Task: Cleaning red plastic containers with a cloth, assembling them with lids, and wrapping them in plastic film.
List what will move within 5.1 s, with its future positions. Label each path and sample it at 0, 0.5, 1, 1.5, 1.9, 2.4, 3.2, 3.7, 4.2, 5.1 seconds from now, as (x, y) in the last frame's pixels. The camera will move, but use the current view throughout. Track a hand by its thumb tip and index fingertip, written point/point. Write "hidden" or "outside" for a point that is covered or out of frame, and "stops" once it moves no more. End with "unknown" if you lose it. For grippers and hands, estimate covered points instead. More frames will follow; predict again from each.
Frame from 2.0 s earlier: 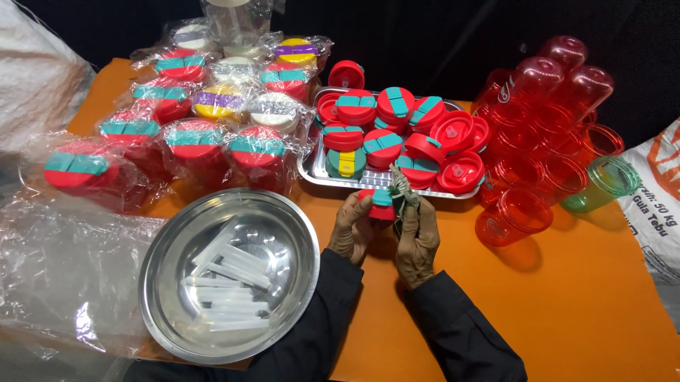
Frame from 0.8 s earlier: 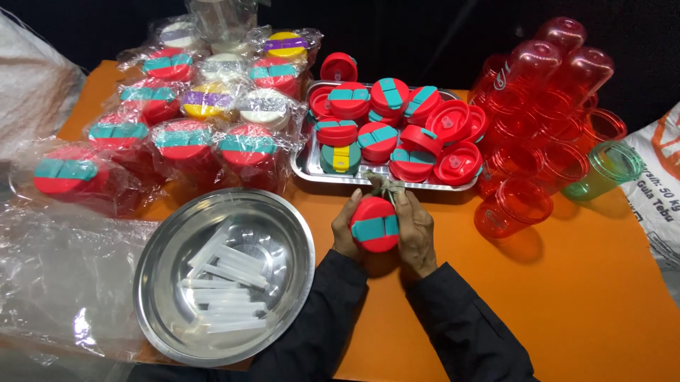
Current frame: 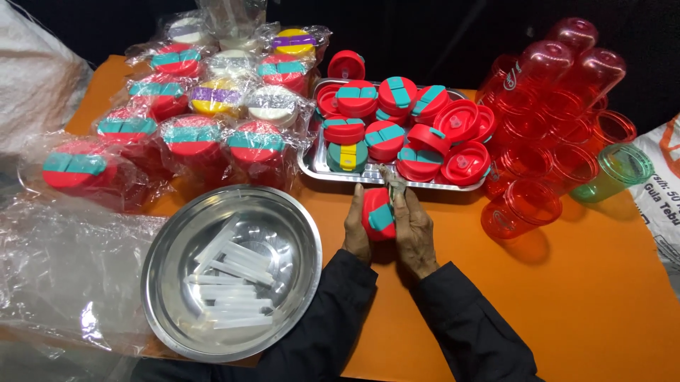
red lid with teal flaps: (379, 214) (387, 227) (371, 198) (376, 206) (380, 213) (381, 192) (361, 201) (389, 225) (358, 200) (383, 213)
green and white patterned cloth: (394, 188) (390, 194) (393, 196) (375, 193) (400, 189) (367, 193) (382, 211) (390, 193) (379, 203) (397, 250)
left hand: (355, 187)/(383, 198) (375, 191)/(389, 228) (348, 171)/(371, 179) (373, 191)/(389, 196) (361, 189)/(388, 190) (358, 179)/(379, 189) (329, 182)/(362, 182) (385, 193)/(398, 216) (326, 182)/(359, 178) (377, 193)/(388, 187)
right hand: (397, 198)/(390, 186) (403, 202)/(390, 190) (398, 207)/(393, 189) (383, 213)/(377, 189) (407, 194)/(394, 200) (372, 227)/(372, 200) (381, 224)/(381, 198) (399, 207)/(393, 185) (378, 218)/(380, 192) (400, 243)/(400, 224)

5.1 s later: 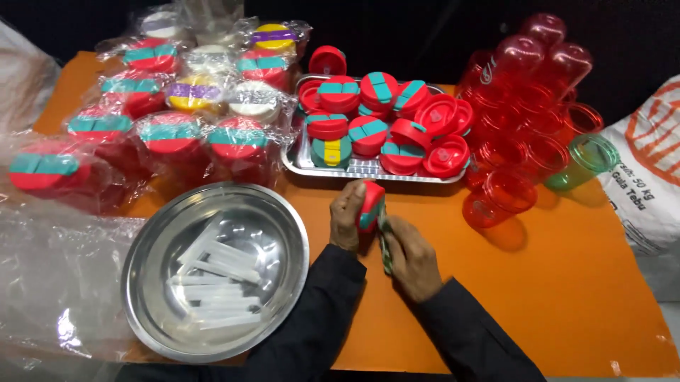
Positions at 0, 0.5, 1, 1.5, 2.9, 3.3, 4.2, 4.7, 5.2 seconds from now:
red lid with teal flaps: (370, 206) (398, 225) (389, 229) (381, 233) (381, 233) (384, 221) (374, 216) stops
green and white patterned cloth: (385, 242) (523, 264) stops
translucent plastic straw: hidden hidden hidden hidden (402, 183) (403, 188) (391, 199) (386, 202) (385, 203)
left hand: (364, 187)/(374, 180) (421, 246)/(402, 206) (421, 251)/(391, 201) (304, 308)/(276, 254) (396, 291)/(360, 245) (386, 246)/(372, 198) (381, 218)/(377, 211) stops
right hand: (387, 235)/(387, 216) (529, 259)/(538, 252) (541, 268)/(547, 253) (359, 267)/(340, 255) (396, 186)/(399, 184) (399, 195)/(403, 193) (381, 204)/(380, 196) (377, 207)/(373, 201) (377, 208)/(374, 202)

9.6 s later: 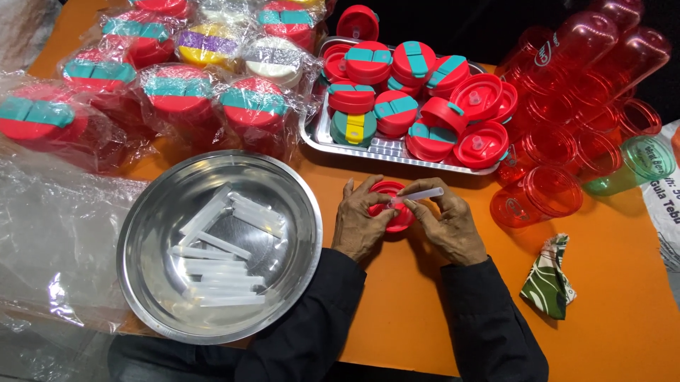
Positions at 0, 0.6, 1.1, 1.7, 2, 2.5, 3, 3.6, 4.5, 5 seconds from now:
translucent plastic straw: (420, 195) (421, 192) (414, 193) (410, 194) (409, 195) (401, 194) (399, 196) stops
right hand: (406, 200)/(405, 188) (405, 196)/(408, 190) (397, 197)/(401, 194) (391, 200)/(393, 195) (393, 200)/(394, 196) (391, 198)/(400, 197) (389, 203)/(397, 196) stops

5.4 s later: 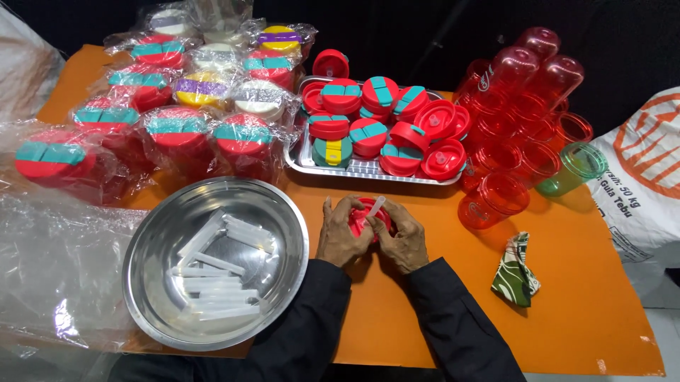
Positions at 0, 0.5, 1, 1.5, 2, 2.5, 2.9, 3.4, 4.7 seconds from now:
red lid with teal flaps: (369, 220) (366, 224) (366, 218) (356, 215) (358, 218) (356, 214) (358, 208) (362, 215) (355, 206)
green and white patterned cloth: (515, 272) (515, 272) (513, 263) (395, 252) (370, 185) (392, 171) (376, 187) (421, 164) (388, 192)
translucent plastic straw: (375, 209) (367, 210) (367, 196) (364, 183) (367, 188) (369, 193) (391, 188) (382, 196) (382, 190)
left hand: (369, 225)/(363, 211) (384, 248)/(354, 200) (382, 232)/(354, 198) (354, 213)/(345, 198) (339, 198)/(348, 207) (323, 191)/(351, 201) (363, 204)/(351, 184) (337, 190)/(361, 200) (356, 203)/(346, 188)
right hand: (369, 218)/(377, 201) (394, 225)/(406, 204) (490, 275)/(526, 263) (402, 273)/(400, 260) (385, 225)/(372, 201) (399, 208)/(382, 193) (390, 210)/(375, 196) (416, 194)/(402, 180) (399, 196)/(392, 190)

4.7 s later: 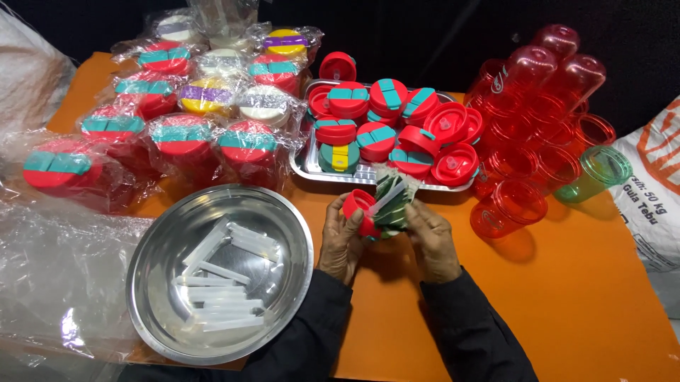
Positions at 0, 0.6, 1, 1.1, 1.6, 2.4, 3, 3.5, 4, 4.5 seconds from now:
red lid with teal flaps: (361, 214) (364, 214) (363, 215) (366, 215) (364, 220) (381, 231) (374, 236) (364, 221) stops
green and white patterned cloth: (394, 199) (374, 191) (375, 189) (411, 167) (376, 195) (389, 206) (407, 198) (391, 212) (465, 262) (478, 270)
translucent plastic straw: (389, 197) (395, 192) (394, 190) (388, 198) (386, 186) (405, 210) (394, 219) (387, 202) (387, 205) (392, 216)
left hand: (361, 211)/(352, 195) (372, 215)/(353, 199) (368, 214)/(351, 201) (366, 214)/(352, 203) (339, 198)/(365, 199) (364, 205)/(376, 207) (355, 202)/(385, 226) (342, 199)/(368, 205) (344, 204)/(357, 201) (346, 209)/(358, 211)
right hand: (406, 205)/(399, 197) (397, 218)/(378, 204) (398, 225)/(385, 200) (421, 212)/(406, 185) (400, 216)/(379, 208) (397, 213)/(396, 206) (420, 204)/(412, 195) (409, 217)/(401, 207) (479, 251)/(479, 246) (486, 217)/(559, 199)

